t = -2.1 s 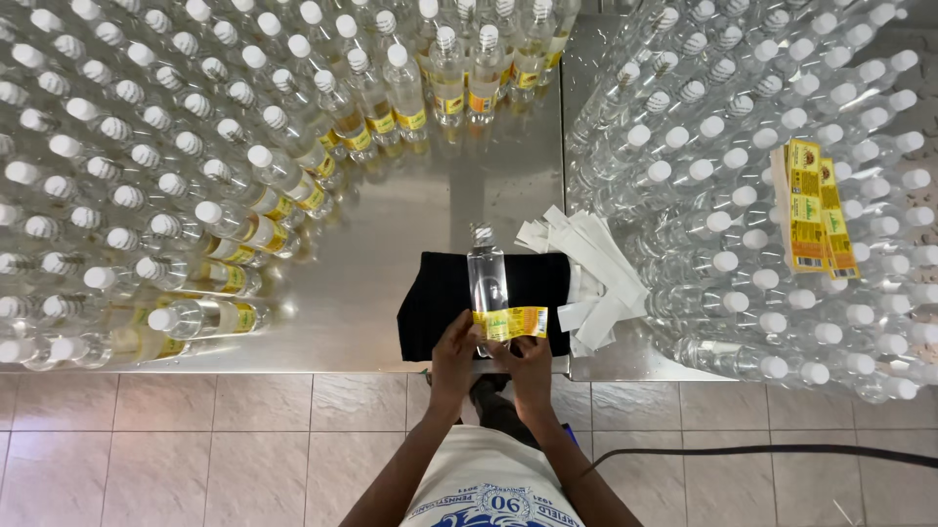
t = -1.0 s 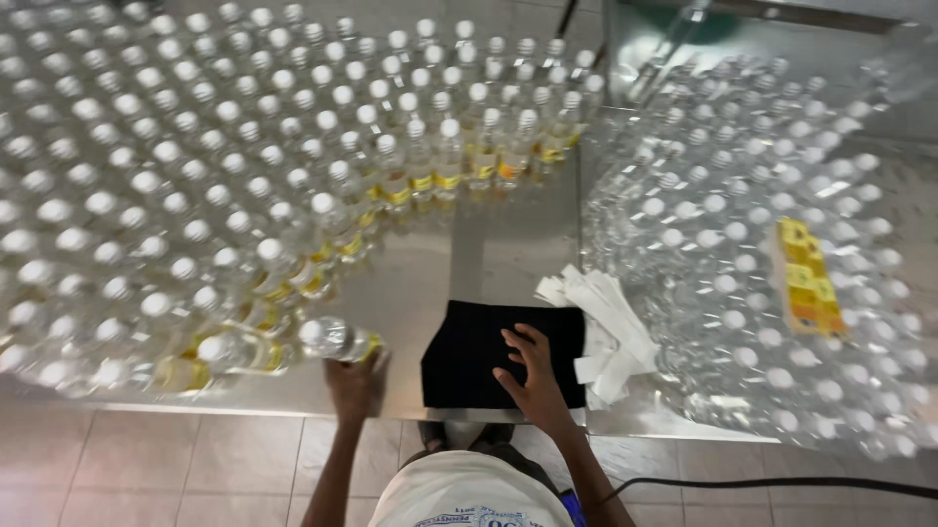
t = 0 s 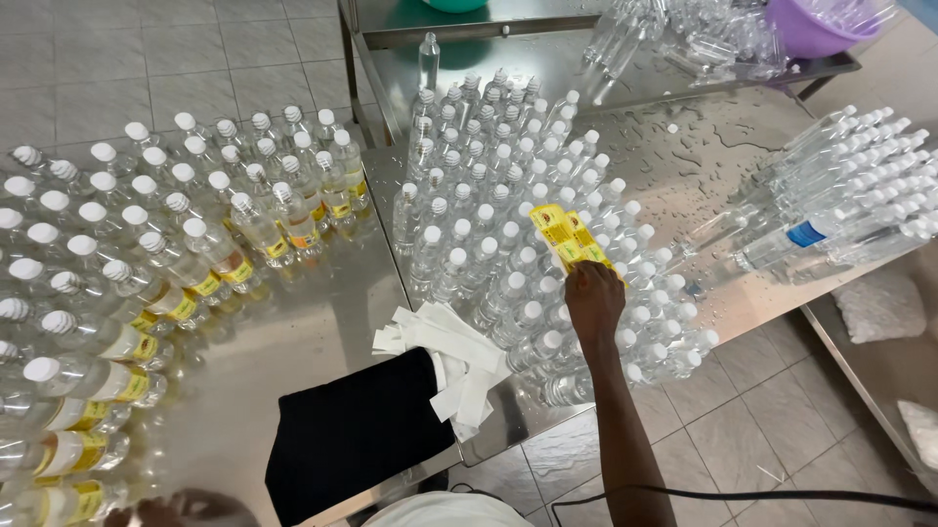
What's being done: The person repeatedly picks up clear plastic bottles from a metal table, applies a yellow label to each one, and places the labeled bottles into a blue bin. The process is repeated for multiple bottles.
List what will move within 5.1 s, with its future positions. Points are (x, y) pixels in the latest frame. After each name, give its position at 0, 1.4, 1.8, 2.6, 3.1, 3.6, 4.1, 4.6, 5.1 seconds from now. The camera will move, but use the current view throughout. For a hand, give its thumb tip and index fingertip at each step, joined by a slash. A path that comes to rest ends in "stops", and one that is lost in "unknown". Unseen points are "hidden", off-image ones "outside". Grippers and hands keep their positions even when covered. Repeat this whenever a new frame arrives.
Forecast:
clear plastic bottle with white cap: hidden (417, 325) (377, 409) (362, 405) stops
yellow label: (566, 243) (276, 481) (293, 469) (329, 454) (303, 438) (294, 496) (316, 478) (327, 462) (379, 426)
white backing paper strip: hidden hidden hidden hidden hidden hidden (277, 440) (336, 456) (384, 422)
left hand: (162, 510)/(125, 504) (247, 489)/(263, 464) (267, 471)/(272, 452) (272, 437)/(286, 429) (274, 449)/(288, 442) (277, 465)/(290, 463) (223, 458)/(231, 455) (320, 438)/(328, 425) (368, 449)/(370, 402)
right hand: (575, 271)/(576, 267) (405, 296)/(421, 295) (344, 368)/(366, 362) (311, 429)/(311, 402) (293, 452)/(286, 429) (293, 462)/(293, 450) (361, 490)/(359, 498) (343, 437)/(337, 428) (389, 414)/(381, 406)

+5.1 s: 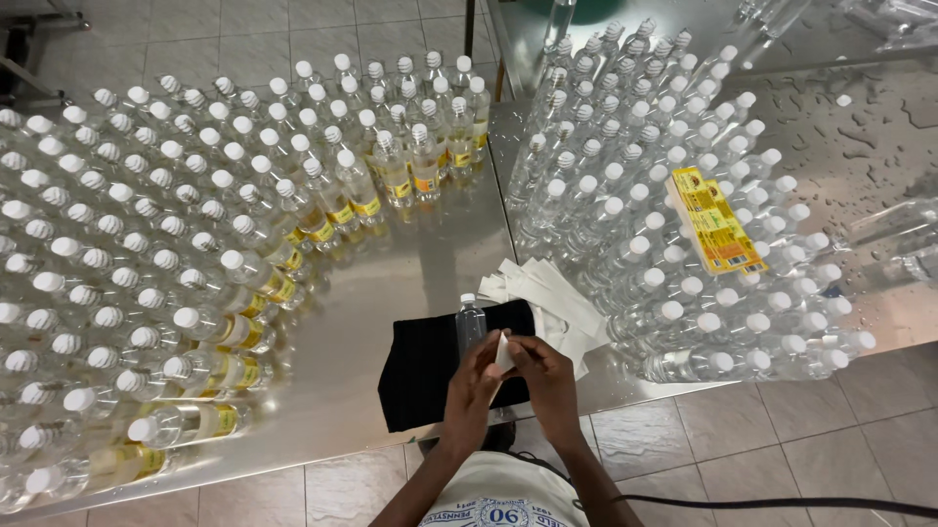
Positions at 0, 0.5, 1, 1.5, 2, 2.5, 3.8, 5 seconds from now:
clear plastic bottle with white cap: (472, 335) (472, 335) (472, 335) (472, 335) (472, 335) (472, 335) (472, 335) (448, 338)
yellow label: (504, 354) (622, 328) (783, 291) (613, 310) (456, 346) (428, 368) (444, 364) (437, 364)
white backing paper strip: (500, 356) (522, 346) (538, 300) stops
left hand: (499, 369)/(498, 332) (512, 320)/(530, 326) (503, 268)/(506, 264) (523, 335)/(529, 336) (464, 356)/(463, 362) (405, 364)/(388, 350) (467, 372)/(467, 380) (457, 379)/(438, 361)
right hand: (512, 347)/(503, 339) (556, 344)/(547, 343) (706, 358)/(694, 353) (560, 384)/(546, 379) (549, 362)/(540, 351) (495, 360)/(496, 362) (491, 369)/(497, 370) (456, 383)/(492, 359)

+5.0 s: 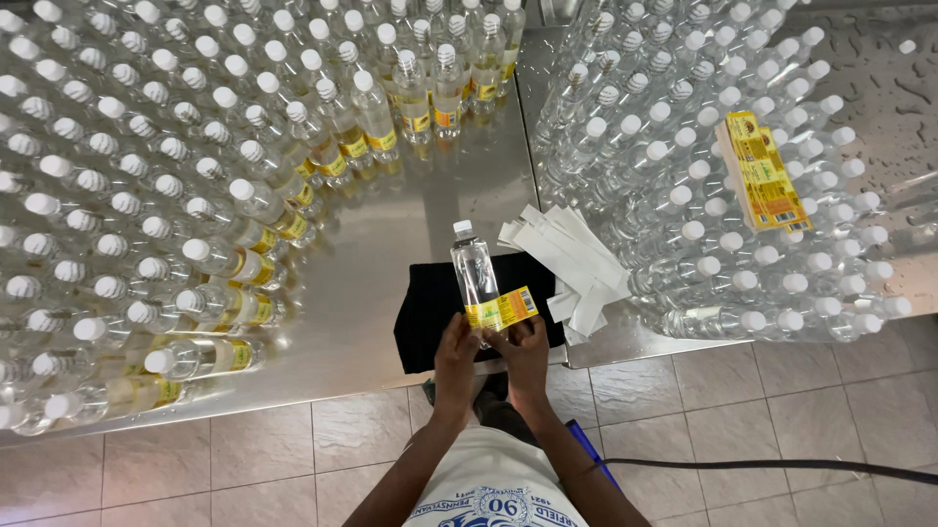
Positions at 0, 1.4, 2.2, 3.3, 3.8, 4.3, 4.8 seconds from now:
clear plastic bottle with white cap: (476, 284) (258, 381) (216, 358) (204, 345) stops
yellow label: (498, 310) (280, 379) (237, 350) (229, 346) stops
clear plastic bottle with white cap: hidden hidden hidden hidden hidden (608, 291) (473, 297)
yellow label: hidden hidden hidden (727, 174) (526, 301) (444, 330) (449, 337)
left hand: (481, 326)/(459, 306) (281, 370)/(227, 387) (222, 386)/(239, 406) (520, 292)/(517, 279) (503, 291)/(509, 291) (420, 325)/(420, 317) (426, 330)/(426, 328)
right hand: (478, 329)/(514, 307) (463, 343)/(470, 300) (538, 307)/(536, 285) (745, 206)/(753, 193) (688, 266)/(701, 255) (622, 250)/(626, 256) (451, 257)/(470, 261)

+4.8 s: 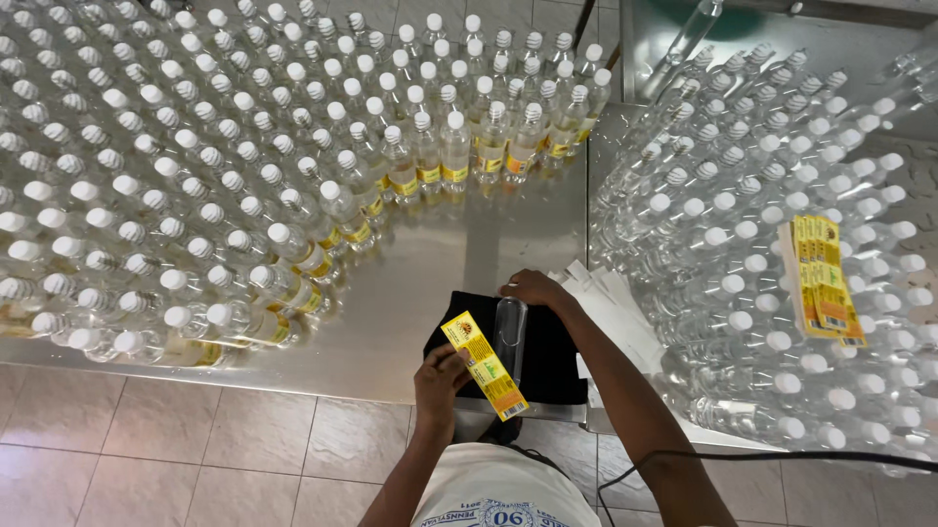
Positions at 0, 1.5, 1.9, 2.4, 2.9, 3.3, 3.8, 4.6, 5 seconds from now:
yellow label: (484, 365) (477, 380) (471, 397) (506, 356) (488, 350) (522, 345) (506, 358) (573, 372) (588, 375)
white backing paper strip: hidden hidden hidden hidden hidden (490, 334) (499, 365) (555, 349) (563, 344)
left hand: (465, 353)/(463, 351) (469, 340)/(481, 334) (479, 347)/(488, 335) (486, 349)/(490, 343) (488, 351)/(493, 347) (468, 339)/(476, 339) (493, 334)/(501, 324) (583, 356)/(585, 322) (571, 321)/(586, 321)
right hand: (497, 291)/(514, 299) (498, 351)/(495, 343) (499, 356)/(493, 361) (511, 350)/(513, 337) (489, 363)/(492, 348) (548, 355)/(542, 356) (545, 345)/(543, 325) (586, 347)/(572, 336) (608, 357)/(597, 346)

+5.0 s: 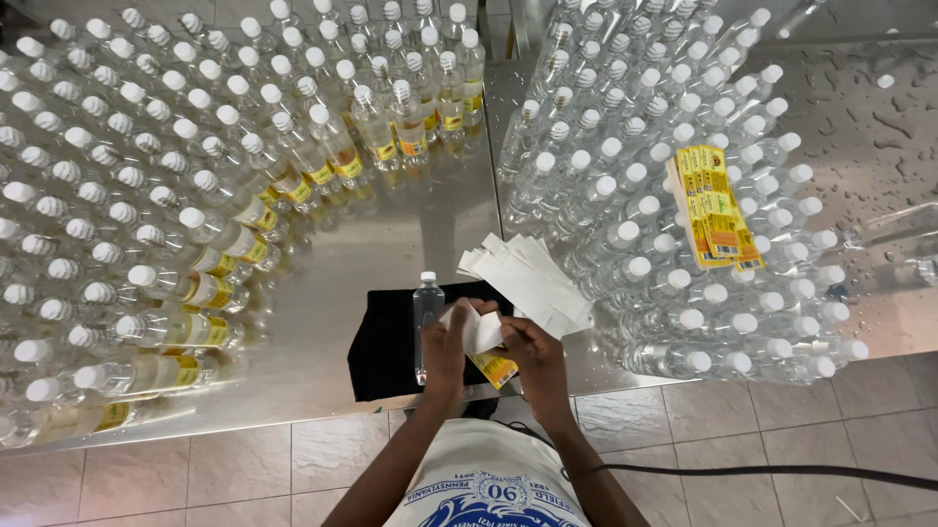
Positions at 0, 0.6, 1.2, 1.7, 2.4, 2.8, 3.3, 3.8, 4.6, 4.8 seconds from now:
clear plastic bottle with white cap: (428, 325) (428, 325) (428, 325) (428, 325) (428, 325) (428, 325) (428, 325) (428, 325) (427, 323) (412, 307)
yellow label: (492, 354) (614, 317) (439, 350) (401, 371) (408, 347) (411, 355) (410, 352) (410, 351) (426, 349) (422, 341)
white backing paper strip: (472, 325) (507, 281) (518, 283) (518, 283) (518, 283) (518, 283) (518, 283) (518, 283) (518, 283) hidden
left hand: (464, 304)/(483, 299) (487, 232)/(477, 236) (434, 327)/(445, 315) (415, 353)/(393, 305) (413, 396)/(416, 374) (413, 359)/(413, 373) (414, 356)/(416, 365) (414, 354)/(414, 364) (420, 369)/(387, 357) (418, 357)/(410, 334)
right hand: (508, 331)/(499, 322) (645, 338)/(638, 323) (504, 368)/(481, 364) (491, 363)/(479, 342) (438, 352)/(441, 349) (445, 355)/(459, 348) (440, 348)/(451, 353) (444, 351)/(458, 349) (430, 363)/(466, 345) (420, 361)/(461, 333)

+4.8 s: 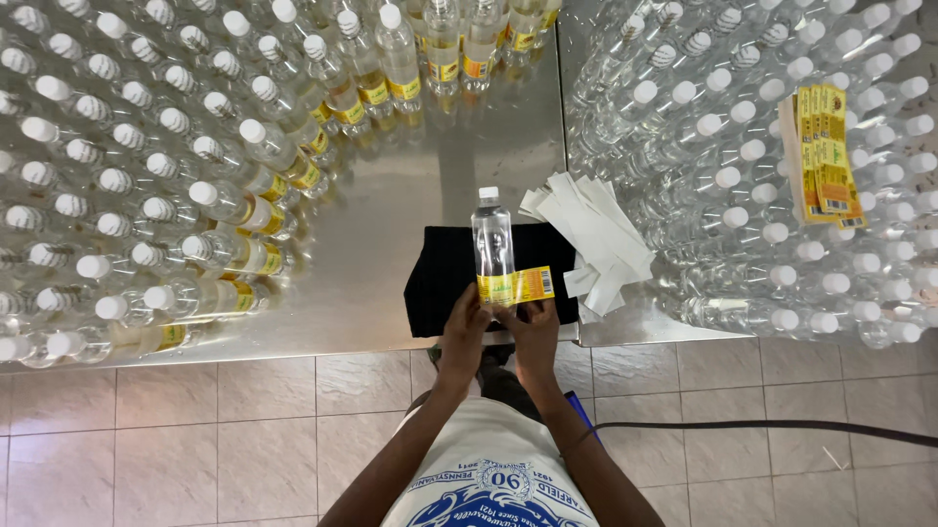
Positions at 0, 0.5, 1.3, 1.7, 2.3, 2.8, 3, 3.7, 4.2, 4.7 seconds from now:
clear plastic bottle with white cap: (494, 250) (411, 266) (171, 372) (154, 347) (353, 320) stops
yellow label: (511, 287) (460, 281) (240, 352) (200, 340) (238, 324) stops
clear plastic bottle with white cap: hidden hidden hidden hidden hidden hidden (677, 232) (528, 258) (510, 281) (512, 293)
yellow label: hidden hidden hidden (835, 156) (834, 157) (839, 152) (868, 142) (685, 253) (590, 258) (507, 294)
left hand: (493, 301)/(477, 277) (464, 298)/(442, 265) (274, 339)/(222, 342) (231, 329)/(177, 352) unknown
right hand: (489, 305)/(527, 279) (459, 321)/(493, 280) (433, 305)/(435, 265) (596, 286)/(611, 261) (833, 190)/(841, 184) (820, 183)/(843, 175) (840, 181)/(862, 175) (683, 285)/(681, 267) (603, 287)/(604, 264) (517, 340)/(521, 306)

